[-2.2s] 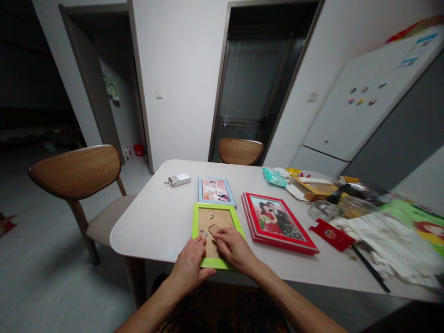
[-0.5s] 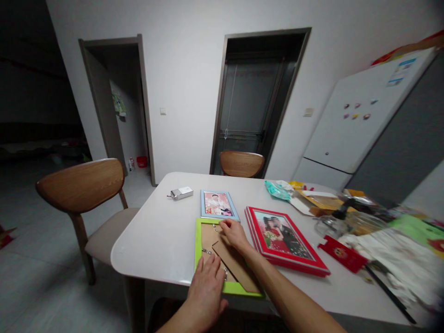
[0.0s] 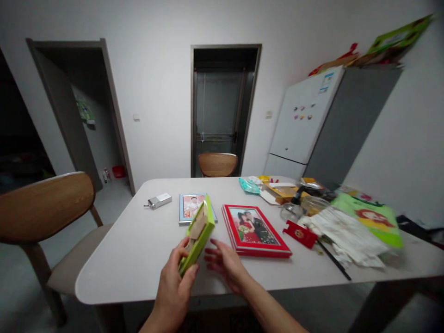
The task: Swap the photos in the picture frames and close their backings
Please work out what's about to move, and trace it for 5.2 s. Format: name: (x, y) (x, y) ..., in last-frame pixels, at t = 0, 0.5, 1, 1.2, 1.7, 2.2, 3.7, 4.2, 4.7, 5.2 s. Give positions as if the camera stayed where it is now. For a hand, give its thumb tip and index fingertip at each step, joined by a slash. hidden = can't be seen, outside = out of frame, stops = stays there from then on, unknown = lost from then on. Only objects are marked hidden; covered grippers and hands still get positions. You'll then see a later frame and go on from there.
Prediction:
green picture frame: (198, 234) (244, 218) (253, 226) (247, 225) (253, 228) stops
light blue picture frame: (192, 208) (192, 208) (192, 208) (197, 206) (194, 243) (183, 234) (191, 250) (191, 250) (190, 252) (194, 253)
pink portrait photo with cream paper insert: (192, 207) (192, 207) (192, 207) (197, 205) (194, 241) (182, 231) hidden hidden hidden hidden
left hand: (194, 262)/(193, 254) (235, 240)/(227, 221) (236, 239)/(230, 228) (213, 227)/(208, 216) (203, 286)/(197, 260) (202, 258)/(200, 238) (182, 287)/(183, 276) stops
right hand: (214, 240)/(208, 241) (258, 217)/(253, 212) (269, 218)/(267, 213) (250, 218)/(245, 211) (213, 253)/(213, 238) (214, 242)/(213, 231) (190, 268)/(187, 268) (181, 253)/(179, 251) (184, 243)/(183, 242) (208, 237)/(204, 240)

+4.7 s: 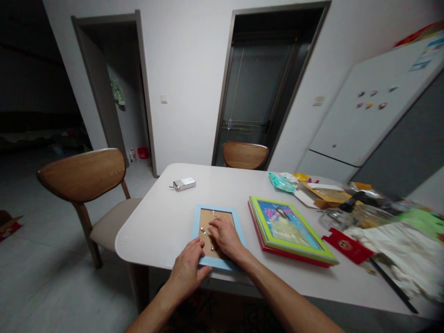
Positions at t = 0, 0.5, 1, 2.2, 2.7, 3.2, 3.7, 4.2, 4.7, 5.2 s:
light blue picture frame: (217, 237) (220, 238) (218, 236) (223, 259) (223, 236) (222, 236) (236, 231) (224, 236) (222, 238) (224, 240)
brown frame backing board with stand: (216, 233) (219, 237) (216, 236) (218, 224) (188, 221) (178, 231) (173, 231) stops
pink portrait photo with cream paper insert: hidden hidden hidden hidden (222, 233) (222, 233) (218, 222) (178, 229) (178, 228) (207, 206)
left hand: (206, 267)/(207, 257) (207, 268)/(207, 256) (207, 267)/(207, 255) (205, 234)/(201, 223) (176, 226)/(179, 229) (164, 231)/(160, 229) (239, 247)/(240, 226) (206, 248)/(206, 227) (202, 233)/(202, 228) (188, 200)/(191, 195)
right hand: (211, 228)/(209, 226) (234, 227)/(229, 228) (216, 214)/(215, 216) (228, 236)/(226, 227) (230, 230)/(229, 221) (243, 235)/(242, 221) (244, 225)/(247, 205) (242, 232)/(244, 217) (241, 240)/(239, 226) (223, 225)/(213, 227)

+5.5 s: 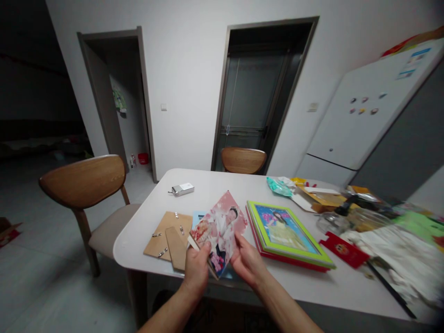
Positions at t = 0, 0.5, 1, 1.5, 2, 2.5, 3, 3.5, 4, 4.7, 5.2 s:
brown frame backing board with stand: (170, 236) (170, 236) (170, 236) (170, 236) (170, 236) (170, 236) (170, 236) (172, 240) (169, 244) (217, 240) (216, 239)
pink portrait photo with cream paper insert: (219, 233) (222, 235) (220, 239) (217, 231) (214, 231) (221, 241) (217, 240) (217, 240) (221, 243) hidden hidden
left hand: (211, 239)/(210, 228) (212, 246)/(213, 237) (212, 270)/(209, 245) (226, 269)/(218, 234) (209, 237)/(208, 229) (210, 264)/(208, 243) (214, 266)/(215, 259) (165, 274)/(163, 248) (162, 267)/(159, 248) (211, 262)/(213, 262) (214, 275)/(211, 263)
right hand: (230, 230)/(226, 225) (234, 232)/(230, 226) (231, 236)/(223, 228) (224, 222)/(220, 213) (226, 228)/(228, 218) (233, 230)/(230, 220) (230, 236)/(228, 235) (206, 255)/(207, 251) (181, 266)/(176, 246) (235, 263)/(226, 249) (230, 254)/(225, 246)

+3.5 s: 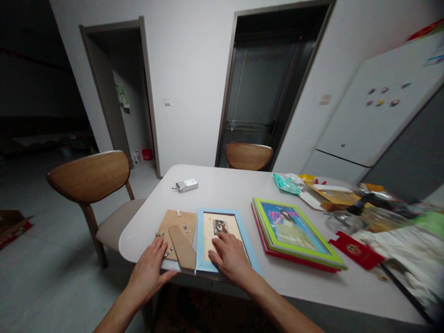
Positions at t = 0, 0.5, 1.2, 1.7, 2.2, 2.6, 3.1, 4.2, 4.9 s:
light blue picture frame: (224, 240) (224, 240) (222, 240) (222, 239) (220, 235) (219, 235) (219, 236) (222, 241) (224, 249)
brown frame backing board with stand: (176, 236) (173, 240) (222, 237) (222, 237) (220, 233) (219, 233) (219, 233) (221, 239) (223, 247)
left hand: (170, 269)/(168, 243) (167, 262)/(163, 244) (216, 259)/(218, 259) (219, 272)/(216, 259) (215, 268)/(214, 258) (213, 269)/(212, 259) (212, 269)/(212, 260) (212, 271)/(213, 260) (216, 286)/(219, 274)
right hand: (211, 252)/(212, 248) (186, 262)/(180, 242) (241, 260)/(232, 247) (236, 252)/(230, 243) (223, 262)/(217, 255) (219, 244)/(213, 239) (208, 241)/(205, 240) (236, 232)/(231, 233) (221, 219)/(222, 220)

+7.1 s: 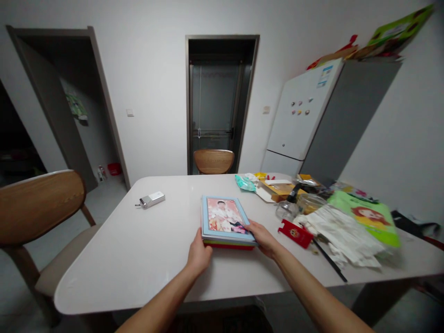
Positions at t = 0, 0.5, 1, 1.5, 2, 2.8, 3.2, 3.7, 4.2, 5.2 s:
green picture frame: (229, 241) (192, 227) (181, 211) stops
light blue picture frame: (226, 217) (191, 206) (190, 207) (190, 207) (190, 207) (189, 225) (197, 279) (201, 292) (201, 270) (196, 262)
red picture frame: (231, 247) (194, 230) (177, 233) stops
brown frame backing board with stand: hidden hidden hidden hidden hidden hidden (192, 280) (198, 289) (198, 270) (192, 262)
pink portrait photo with cream paper insert: (225, 216) (191, 205) (191, 206) (191, 206) (191, 206) (189, 223) hidden hidden hidden hidden
left hand: (208, 248)/(207, 227) (175, 233)/(176, 219) (188, 223)/(173, 201) (198, 227)/(185, 200) (161, 187)/(176, 215) (177, 240)/(176, 236) outside/(223, 309) outside/(216, 311) outside/(191, 282) (190, 310)/(178, 258)
right hand: (243, 225)/(236, 220) (207, 210)/(201, 209) (213, 217)/(219, 196) (198, 223)/(195, 202) (202, 186)/(200, 214) (191, 245)/(191, 230) (223, 250)/(218, 234) (222, 267)/(215, 255) (218, 251)/(216, 245) (212, 247)/(208, 240)

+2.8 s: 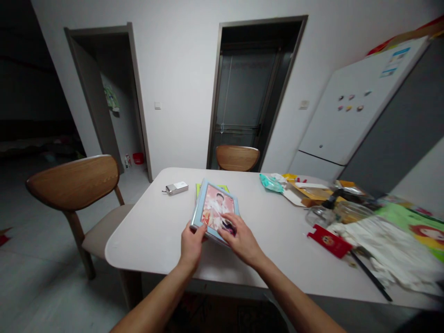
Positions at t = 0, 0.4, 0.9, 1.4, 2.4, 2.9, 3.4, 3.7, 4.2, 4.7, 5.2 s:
light blue picture frame: (217, 212) (226, 258) (228, 272) (225, 255) (220, 248) (219, 247) (219, 246) (219, 246) (218, 247) (216, 245) (233, 225)
brown frame backing board with stand: hidden (226, 257) (227, 267) (224, 253) (218, 246) (218, 245) (217, 245) (217, 244) (215, 245) (216, 243) (205, 236)
left hand: (207, 224)/(204, 220) (242, 313)/(254, 287) outside/(242, 290) (216, 310)/(215, 263) (213, 286)/(203, 241) (212, 281)/(201, 241) (212, 282)/(200, 242) (212, 282)/(200, 242) (213, 284)/(200, 242) (213, 285)/(201, 242) (195, 236)/(195, 235)
right hand: (219, 230)/(219, 217) (254, 238)/(247, 224) (249, 254)/(241, 244) (241, 242)/(239, 236) (236, 237)/(231, 230) (201, 242)/(202, 243) (223, 262)/(216, 258) (217, 266)/(215, 263) (213, 222)/(211, 221) (223, 258)/(221, 246) (213, 246)/(211, 237)

